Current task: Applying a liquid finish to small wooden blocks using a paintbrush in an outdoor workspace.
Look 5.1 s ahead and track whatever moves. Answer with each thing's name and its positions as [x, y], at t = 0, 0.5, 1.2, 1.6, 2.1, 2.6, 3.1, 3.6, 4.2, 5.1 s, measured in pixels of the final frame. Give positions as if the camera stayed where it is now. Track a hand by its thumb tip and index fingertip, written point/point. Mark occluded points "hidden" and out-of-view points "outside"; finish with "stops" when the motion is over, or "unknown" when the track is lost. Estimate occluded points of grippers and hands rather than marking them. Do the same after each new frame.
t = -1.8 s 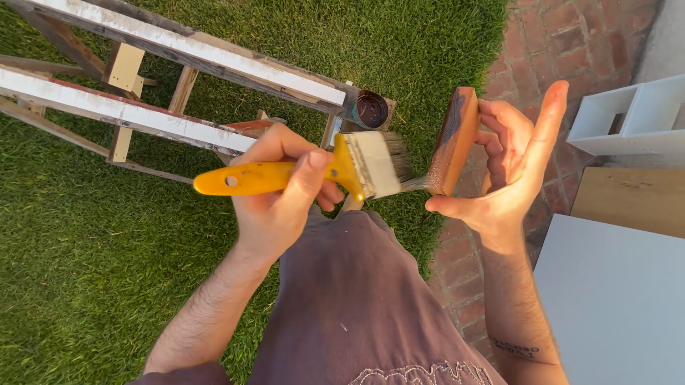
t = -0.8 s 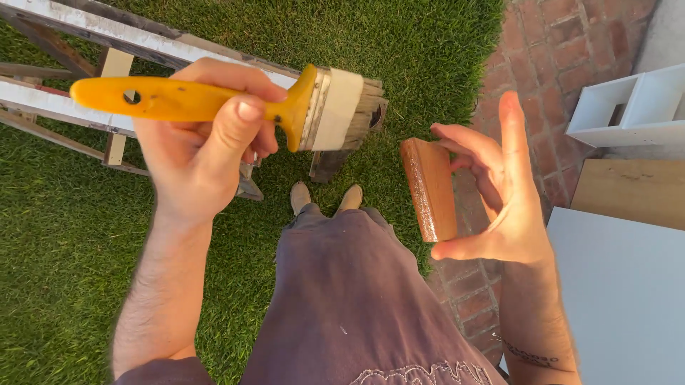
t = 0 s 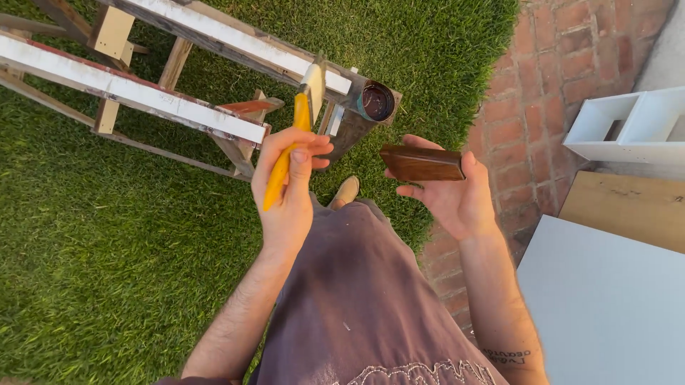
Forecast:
yellow-handled paintbrush: [296, 136] [329, 144] [331, 148] [335, 147] [286, 145] [341, 174] [340, 170] [316, 187] [296, 173] [470, 103]
small tapered wooden block: [423, 164] [377, 195] [373, 186] [378, 185] [426, 185] [449, 221] [454, 216] [463, 189] [470, 192] [429, 238]
left hand: [296, 147]/[311, 136] [373, 197]/[340, 158] [384, 209]/[339, 162] [391, 210]/[343, 162] [237, 137]/[291, 143] [328, 143]/[351, 175] [322, 140]/[348, 168] [303, 167]/[331, 191] [309, 180]/[327, 137] [498, 106]/[485, 119]
right hand: [473, 156]/[407, 138] [398, 238]/[402, 137] [395, 218]/[387, 150] [390, 226]/[376, 157] [427, 235]/[438, 148] [435, 277]/[469, 173] [434, 259]/[482, 167] [439, 237]/[499, 150] [492, 236]/[454, 133] [482, 264]/[418, 195]

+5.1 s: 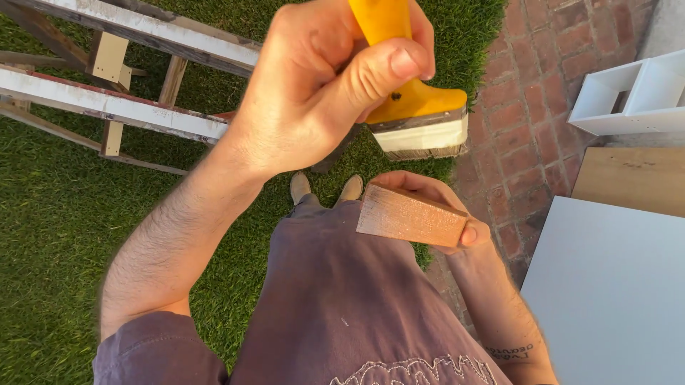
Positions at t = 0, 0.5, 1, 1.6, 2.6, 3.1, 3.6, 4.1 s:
yellow-handled paintbrush: [394, 59] [310, 125] [293, 141] [278, 188] [314, 171] [272, 149] [318, 195] [295, 234]
small tapered wooden block: [410, 216] [407, 216] [409, 222] [398, 235] [384, 237] [398, 236] [429, 190] [447, 189]
left hand: [411, 54]/[419, 76] [318, 117]/[348, 135] [291, 143]/[317, 146] [268, 195]/[295, 192] [323, 187]/[345, 183] [276, 133]/[296, 148] [316, 179]/[316, 187] [305, 216]/[309, 216]
right hand: [462, 235]/[397, 175] [425, 200]/[363, 146] [417, 165]/[398, 157] [450, 244]/[360, 199] [434, 244]/[363, 194] [400, 253]/[401, 166] [403, 223]/[453, 151] [418, 221]/[480, 156]

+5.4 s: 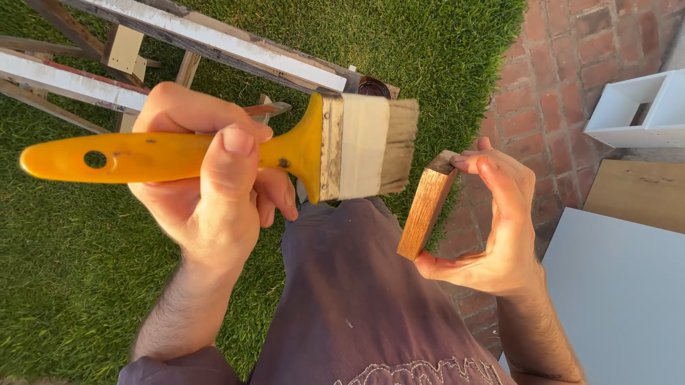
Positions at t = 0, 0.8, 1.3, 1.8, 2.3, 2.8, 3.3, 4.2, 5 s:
yellow-handled paintbrush: [241, 153] [266, 152] [290, 146] [325, 185] [275, 201] [299, 202] [288, 211] [283, 188] [293, 176]
small tapered wooden block: [427, 205] [424, 195] [412, 197] [421, 174] [435, 153] [436, 159] [410, 188] [451, 166] [444, 202]
left hand: [237, 126]/[252, 138] [258, 128]/[269, 136] [291, 130]/[291, 135] [334, 180]/[315, 180] [291, 182]/[277, 195] [298, 182]/[293, 190] [277, 202]/[298, 195] [259, 181]/[284, 174] [280, 151]/[296, 153]
right hand: [408, 249]/[484, 163] [403, 235]/[475, 151] [396, 229]/[461, 149] [407, 204]/[486, 127] [415, 190]/[501, 107] [413, 202]/[495, 108] [415, 251]/[464, 134] [477, 218]/[441, 116] [449, 232]/[407, 136]

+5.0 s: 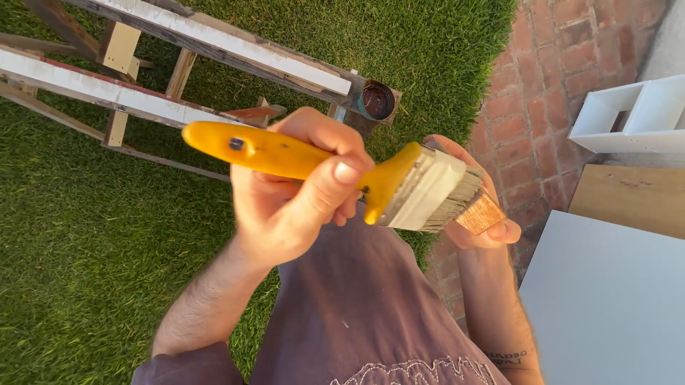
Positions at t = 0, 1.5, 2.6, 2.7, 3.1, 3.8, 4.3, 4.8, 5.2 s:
yellow-handled paintbrush: [348, 176] [342, 143] [289, 159] [261, 144] [243, 141] [217, 130] [261, 190] [204, 165] [328, 161]
small tapered wooden block: [469, 203] [459, 146] [412, 111] [418, 117] [390, 135] [368, 161] [362, 152] [401, 141] [412, 142]
left hand: [341, 152]/[348, 155] [333, 133]/[343, 132] [277, 160]/[301, 151] [244, 140]/[269, 137] [223, 134]/[247, 134] [206, 119]/[227, 118] [268, 202]/[275, 193] [173, 159]/[207, 159] [307, 145]/[325, 152]
right hand: [477, 231]/[429, 140] [484, 172]/[431, 116] [442, 142]/[412, 116] [452, 138]/[414, 119] [423, 161]/[370, 136] [402, 208]/[358, 139] [365, 202]/[361, 140] [431, 177]/[381, 131] [449, 179]/[393, 134]

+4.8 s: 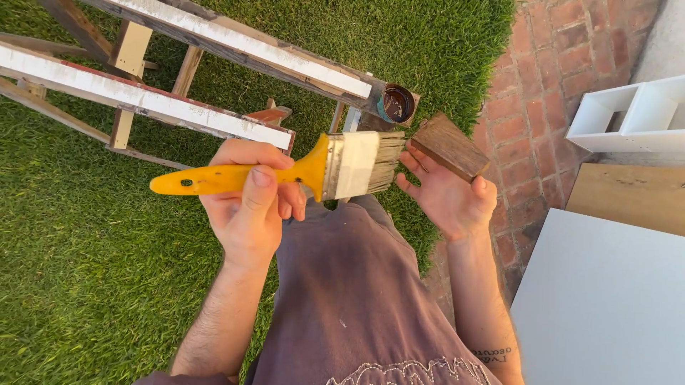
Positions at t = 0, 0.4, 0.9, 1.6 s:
yellow-handled paintbrush: [287, 174] [397, 170] [367, 92] [395, 107]
small tapered wooden block: [449, 148] [463, 149] [543, 142] [559, 136]
left hand: [263, 169]/[286, 168] [379, 154]/[391, 160] [331, 89]/[356, 89] [379, 106]/[386, 103]
right hand: [484, 183]/[426, 138] [501, 185]/[441, 141] [582, 167]/[522, 126] [591, 152]/[535, 128]

